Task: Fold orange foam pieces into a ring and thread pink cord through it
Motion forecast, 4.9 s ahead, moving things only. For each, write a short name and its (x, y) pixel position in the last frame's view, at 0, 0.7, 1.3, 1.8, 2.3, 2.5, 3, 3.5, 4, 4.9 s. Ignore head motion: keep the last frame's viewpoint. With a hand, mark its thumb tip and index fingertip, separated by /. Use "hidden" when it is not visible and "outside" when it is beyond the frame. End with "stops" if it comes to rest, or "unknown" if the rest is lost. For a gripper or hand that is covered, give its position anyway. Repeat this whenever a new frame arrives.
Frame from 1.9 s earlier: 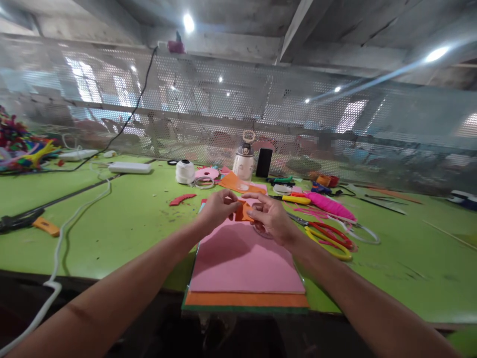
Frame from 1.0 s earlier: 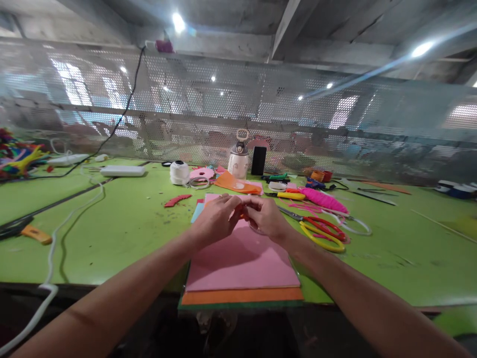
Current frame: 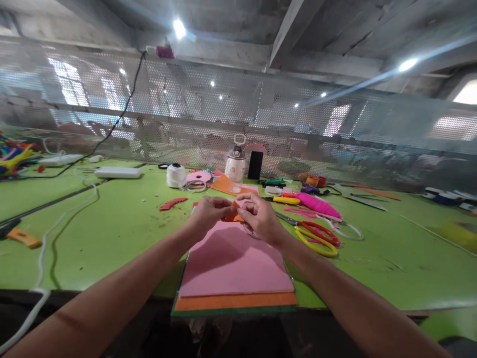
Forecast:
left hand: (242, 207)/(237, 212) (238, 210)/(238, 213) (238, 204)/(235, 210) (238, 198)/(229, 206) (237, 199)/(233, 206) (235, 198)/(232, 206) (239, 200)/(233, 206) (242, 213)/(235, 214) (243, 214)/(234, 220) (241, 213)/(232, 219)
right hand: (238, 209)/(236, 203) (239, 202)/(244, 205) (238, 206)/(240, 204) (235, 212)/(232, 213) (236, 205)/(240, 210) (236, 204)/(242, 209) (235, 206)/(236, 211) (238, 208)/(241, 214) (237, 206)/(245, 217) (237, 206)/(241, 212)

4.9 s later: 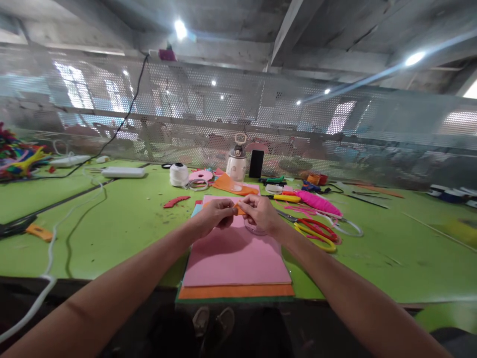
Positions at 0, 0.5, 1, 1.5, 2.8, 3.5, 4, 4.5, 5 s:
small folded orange piece: (239, 210) (239, 205) (237, 212) (232, 225) hidden (239, 234) stops
clear plastic protractor: (254, 227) (254, 227) hidden hidden (252, 225) (238, 228) (238, 229) stops
left hand: (241, 210)/(232, 215) (238, 203)/(232, 208) (238, 206)/(234, 211) (235, 220)/(235, 216) unknown
right hand: (237, 203)/(241, 209) (240, 198)/(242, 206) (240, 215)/(242, 218) (240, 226)/(235, 226) (257, 234)/(255, 233) (239, 226)/(236, 231) (241, 229)/(242, 237) stops

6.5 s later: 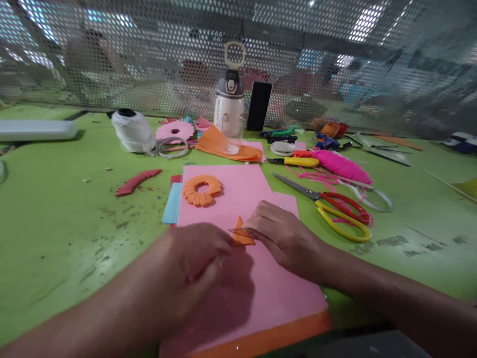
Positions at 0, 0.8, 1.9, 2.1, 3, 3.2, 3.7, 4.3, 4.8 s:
small folded orange piece: (240, 234) (241, 235) (244, 247) (245, 247) (236, 214) (240, 217) (249, 224) (239, 213) (240, 236)
clear plastic protractor: (243, 232) (248, 233) (257, 253) (260, 262) hidden hidden hidden hidden hidden
left hand: (223, 247)/(239, 250) (236, 219)/(254, 196) (236, 240)/(260, 209) (241, 235)/(256, 207) (230, 210)/(238, 205) (227, 212)/(246, 208) (251, 228)/(248, 236) (250, 218)/(234, 226) (252, 243)/(239, 247)
right hand: (254, 230)/(248, 239) (255, 234)/(247, 241) (263, 251)/(254, 251) (267, 256)/(255, 257) (238, 209)/(232, 206) (247, 210)/(242, 208) (252, 221)/(247, 203) (249, 215)/(247, 225) (240, 234)/(252, 242)

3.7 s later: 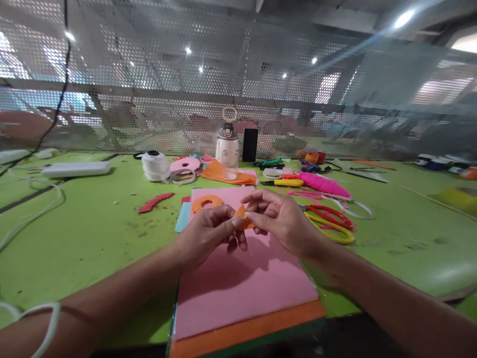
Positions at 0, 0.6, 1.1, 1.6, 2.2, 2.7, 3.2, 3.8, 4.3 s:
small folded orange piece: (242, 218) (235, 211) (237, 231) (240, 236) (242, 232) (239, 231) (237, 226) (237, 222) (240, 227)
left hand: (243, 219)/(242, 229) (242, 213)/(232, 223) (246, 233)/(237, 240) (242, 236)/(239, 242) (251, 237)/(249, 242) (250, 242)/(246, 241) (251, 237)/(244, 233) (250, 232)/(245, 222) (252, 234)/(244, 246)
right hand: (244, 215)/(240, 204) (241, 209)/(241, 221) (237, 229)/(247, 237) (246, 247)/(244, 240) (239, 231)/(246, 227) (237, 235)/(237, 229) (234, 232)/(243, 224) (237, 224)/(249, 234) (237, 221)/(242, 227)

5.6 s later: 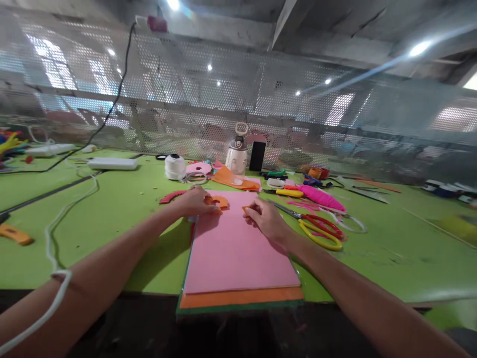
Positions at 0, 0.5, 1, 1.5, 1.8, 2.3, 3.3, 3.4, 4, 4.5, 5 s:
small folded orange piece: (246, 210) (236, 205) (238, 200) (238, 203) (239, 203) (244, 205) (242, 208) (242, 208) (241, 210) (243, 207) (238, 210)
orange segmented ring: (218, 202) (218, 198) (228, 192) (231, 190) (232, 188) (225, 192) (221, 194) (221, 194) (217, 199) (218, 196) (225, 196)
left hand: (221, 209)/(208, 205) (220, 209)/(218, 187) (231, 201)/(231, 190) (234, 204)/(233, 184) (234, 205)/(234, 184) (231, 207)/(234, 192) (228, 204)/(230, 195) (227, 205)/(230, 195) (220, 194)/(229, 194) (222, 190)/(226, 196) (230, 204)/(231, 200)
right hand: (243, 209)/(248, 213) (231, 202)/(240, 207) (238, 202)/(240, 207) (242, 200)/(242, 209) (244, 200)/(244, 210) (249, 210)/(245, 211) (248, 219)/(241, 206) (248, 219)/(241, 207) (249, 221)/(240, 210) (251, 218)/(242, 206) (247, 218)/(241, 205)

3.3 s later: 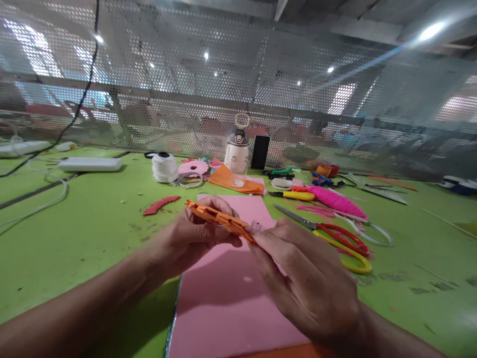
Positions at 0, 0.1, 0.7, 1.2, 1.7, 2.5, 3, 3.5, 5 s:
small folded orange piece: (250, 238) (249, 237) (248, 243) (251, 240) (244, 248) (252, 225) (251, 222) (253, 218) (265, 224)
orange segmented ring: (218, 217) (218, 217) (212, 228) (213, 221) (223, 216) (231, 214) (232, 215) (232, 212) (216, 207)
left hand: (228, 232)/(231, 218) (227, 233)/(231, 217) (216, 223)/(229, 217) (218, 214)/(225, 222) (231, 231)/(233, 222) (235, 233)/(250, 222) (239, 239)/(252, 228) (239, 234)/(250, 224) (224, 226)/(235, 219)
right hand: (258, 253)/(248, 238) (257, 253)/(248, 238) (260, 259)/(247, 246) (263, 257)/(251, 243) (258, 258)/(249, 242) (263, 240)/(254, 223) (263, 238)/(253, 221) (262, 229)/(256, 216) (265, 217)/(262, 219)

